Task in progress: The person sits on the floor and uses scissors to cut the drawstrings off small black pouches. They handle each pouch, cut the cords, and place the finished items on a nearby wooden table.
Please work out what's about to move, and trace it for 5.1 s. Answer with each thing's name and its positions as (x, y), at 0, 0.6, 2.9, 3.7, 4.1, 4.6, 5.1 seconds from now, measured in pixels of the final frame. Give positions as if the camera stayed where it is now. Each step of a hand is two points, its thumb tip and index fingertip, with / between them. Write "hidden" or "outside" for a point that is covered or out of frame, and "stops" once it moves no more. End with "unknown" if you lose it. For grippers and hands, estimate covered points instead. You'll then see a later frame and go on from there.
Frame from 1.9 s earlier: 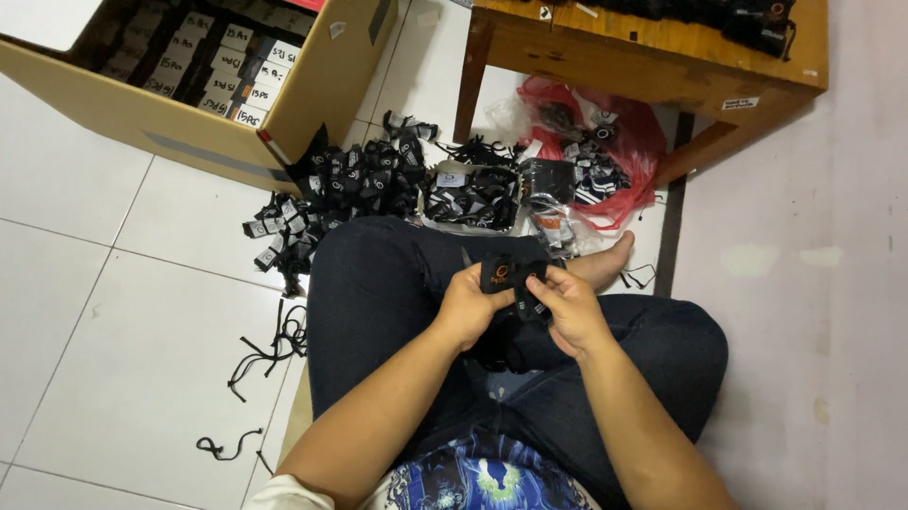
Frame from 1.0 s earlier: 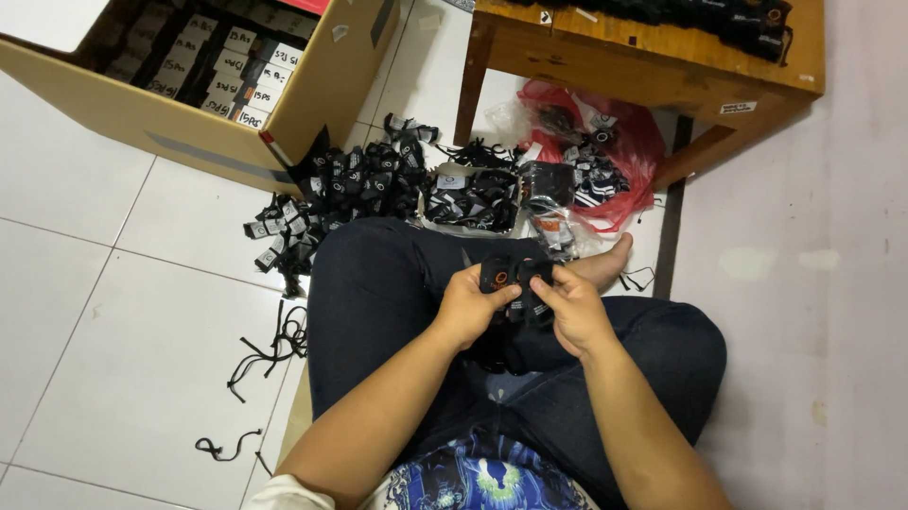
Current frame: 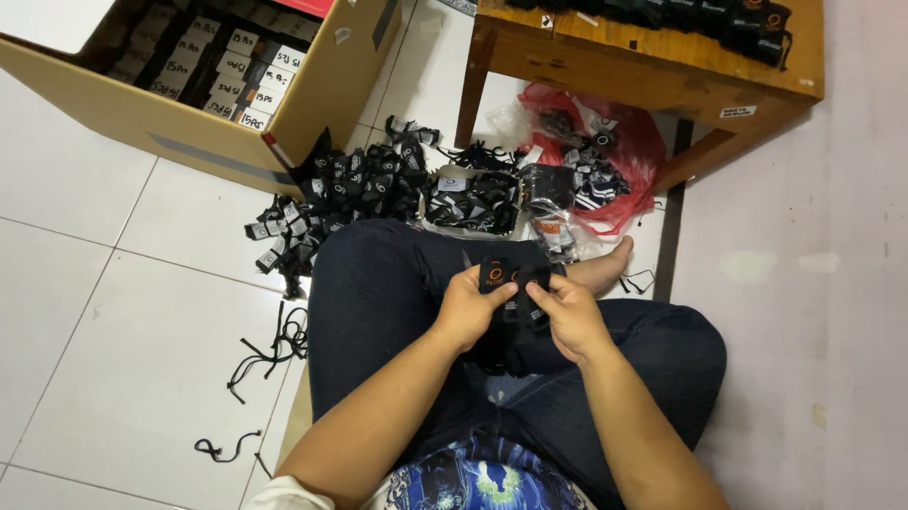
stack of black fabric labels with orange logos: (515, 288) (511, 285) (500, 285) (395, 292) (390, 294) (395, 301) (397, 298)
left hand: (513, 289)/(510, 280) (508, 286)/(506, 278) (512, 487)/(510, 485) (385, 283)/(383, 247) (388, 279)/(376, 235) (392, 276)/(387, 250) (393, 268)/(396, 251)
right hand: (529, 285)/(525, 272) (530, 280)/(529, 264) (499, 277)/(497, 256) (413, 310)/(390, 277) (403, 340)/(399, 298) (415, 341)/(410, 313) (419, 339)/(417, 326)

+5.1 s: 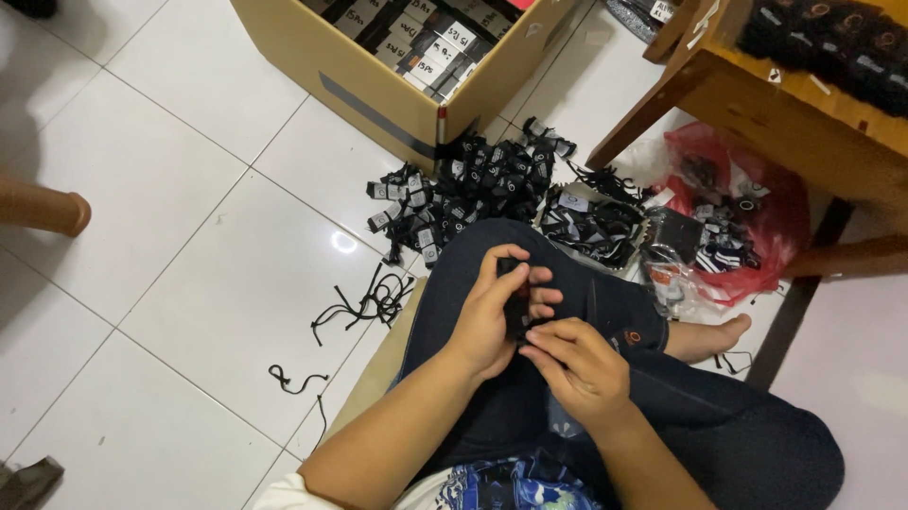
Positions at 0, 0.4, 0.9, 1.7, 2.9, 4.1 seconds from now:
stack of black fabric labels with orange logos: (515, 300) (539, 304) (541, 306) (544, 304) (567, 315) (575, 332)
left hand: (519, 269)/(524, 252) (530, 262)/(546, 258) (537, 268)/(549, 250) (531, 261)/(539, 256) (570, 281)/(565, 267) (583, 294)/(583, 282)
right hand: (526, 349)/(531, 336) (543, 355)/(553, 336) (557, 354)/(572, 336) (652, 368)/(674, 365) (579, 364)/(587, 355) (568, 374)/(584, 347)

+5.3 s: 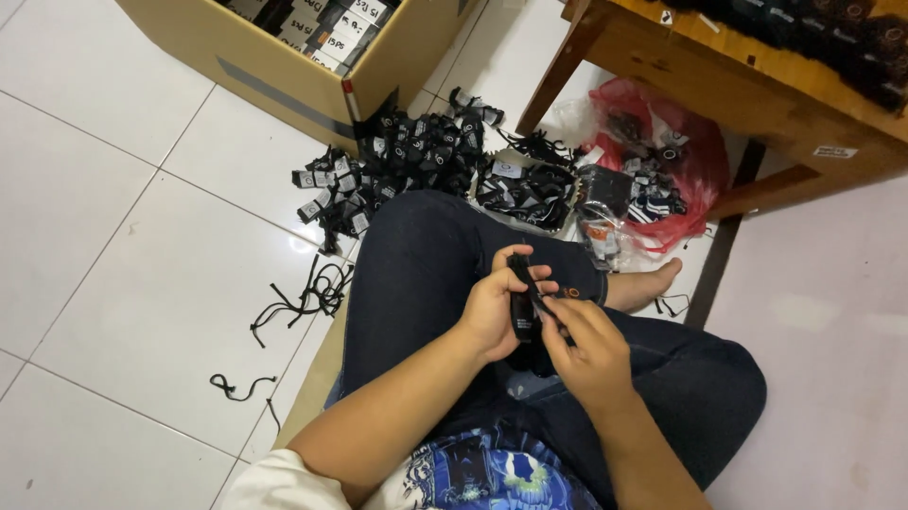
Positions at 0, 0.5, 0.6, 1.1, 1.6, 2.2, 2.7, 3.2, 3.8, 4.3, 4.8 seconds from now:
stack of black fabric labels with orange logos: (522, 300) (514, 296) (515, 300) (520, 304) (527, 296) (539, 291) (551, 305) (545, 312) (550, 322) (557, 310) (556, 309)
left hand: (526, 280)/(528, 250) (502, 250)/(519, 254) (512, 252)/(522, 259) (510, 268)/(520, 260) (524, 274)/(528, 252) (523, 251)/(524, 252) (549, 287)/(558, 277) (544, 284)/(561, 310) (558, 316)/(572, 322) (557, 304)/(574, 301) (562, 304)/(569, 296)
right hand: (546, 310)/(545, 297) (538, 333)/(532, 316) (518, 346)/(522, 320) (524, 347)/(535, 321) (535, 332)/(537, 314) (579, 309)/(576, 302) (541, 329)/(564, 306) (566, 307)/(582, 279) (561, 312)/(577, 307) (558, 312)/(574, 291) (560, 307)/(576, 301)

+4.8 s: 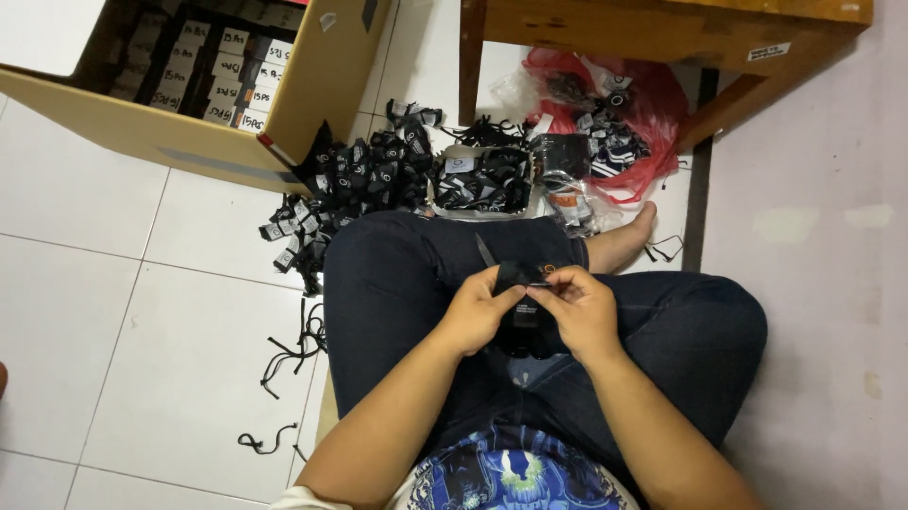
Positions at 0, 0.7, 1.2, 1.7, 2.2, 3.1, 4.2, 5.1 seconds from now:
stack of black fabric labels with orange logos: (522, 295) (518, 287) (522, 284) (519, 278) (516, 278) (522, 277) (514, 277) (524, 278)
left hand: (524, 289)/(531, 278) (528, 292)/(515, 271) (520, 281)/(513, 265) (520, 281)/(513, 266) (515, 278)/(510, 264) (514, 277)/(516, 267) (520, 284)/(510, 269) (517, 285)/(517, 272)
right hand: (526, 291)/(541, 280) (534, 281)/(538, 278) (549, 277)/(550, 265) (540, 277)/(540, 270) (538, 275)/(541, 253) (545, 271)/(545, 260) (533, 274)/(530, 258) (538, 270)/(537, 255)

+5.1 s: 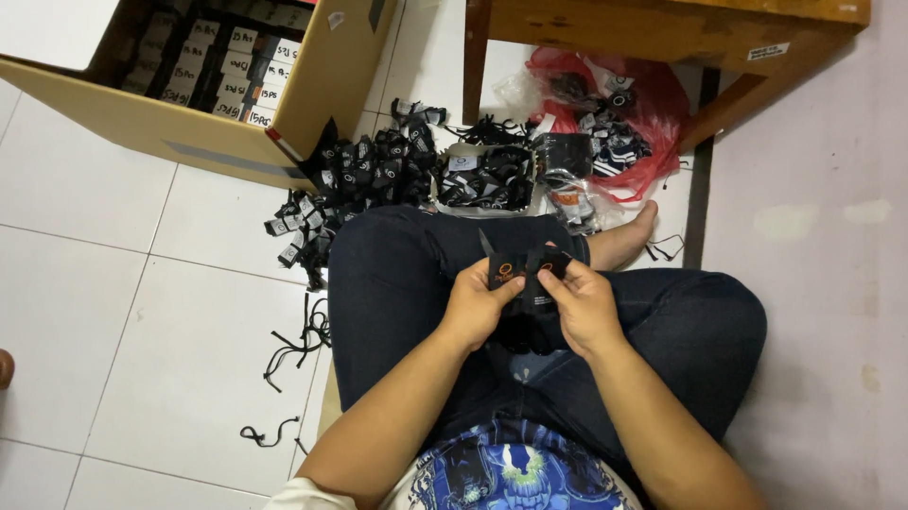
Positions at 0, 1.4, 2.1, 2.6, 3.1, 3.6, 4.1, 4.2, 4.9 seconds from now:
stack of black fabric labels with orange logos: (526, 276) (528, 276) (508, 274) (514, 285) (523, 282) (534, 278) stops
left hand: (520, 283)/(520, 271) (509, 272)/(517, 259) (507, 286)/(515, 260) (514, 295)/(513, 242) (528, 301)/(525, 251) (523, 289)/(532, 263) (515, 285)/(523, 266) (516, 281)/(524, 265) (511, 283)/(521, 257)
right hand: (541, 269)/(540, 253) (551, 268)/(556, 253) (519, 280)/(525, 250) (518, 303)/(519, 256) (538, 276)/(534, 255) (541, 278)/(543, 250) (536, 283)/(537, 265) (532, 285)/(535, 268) (529, 288)/(529, 259)

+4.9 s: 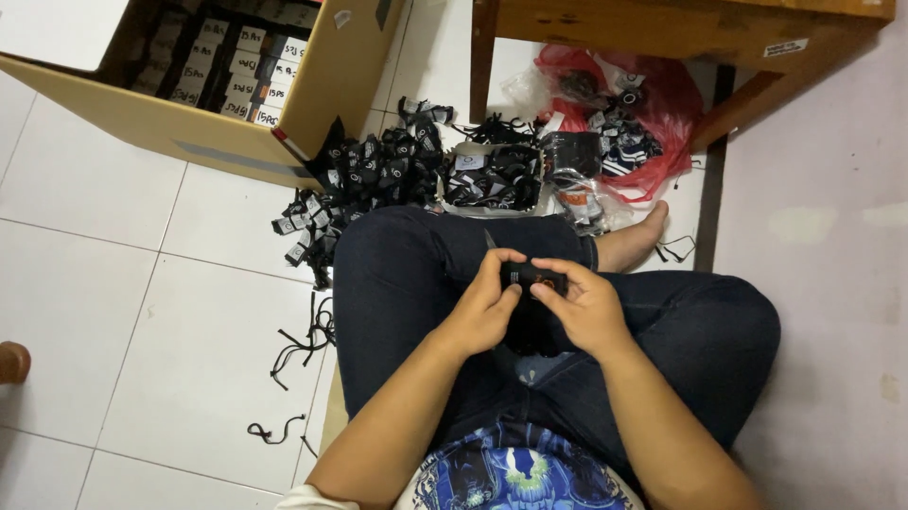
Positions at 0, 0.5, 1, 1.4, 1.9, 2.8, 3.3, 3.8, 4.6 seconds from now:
stack of black fabric labels with orange logos: (532, 279) (534, 281) (522, 290) (491, 306) (495, 308) (478, 321) (478, 327) (471, 308) (390, 310)
short black cord: hidden hidden hidden hidden (326, 328) (319, 330) (352, 322) (413, 292) (362, 320)
left hand: (514, 286)/(524, 259) (522, 289)/(527, 271) (502, 296)/(511, 279) (334, 275)/(340, 265) (325, 333)/(319, 332) (313, 340)/(311, 332) (340, 304)/(339, 304) (403, 300)/(411, 272) (351, 341)/(354, 321)
right hand: (533, 291)/(533, 261) (542, 286)/(544, 263) (545, 297)/(540, 271) (512, 304)/(504, 291) (514, 299)/(510, 246) (489, 312)/(481, 251) (487, 317)/(477, 264) (479, 300)/(475, 238) (383, 293)/(362, 267)

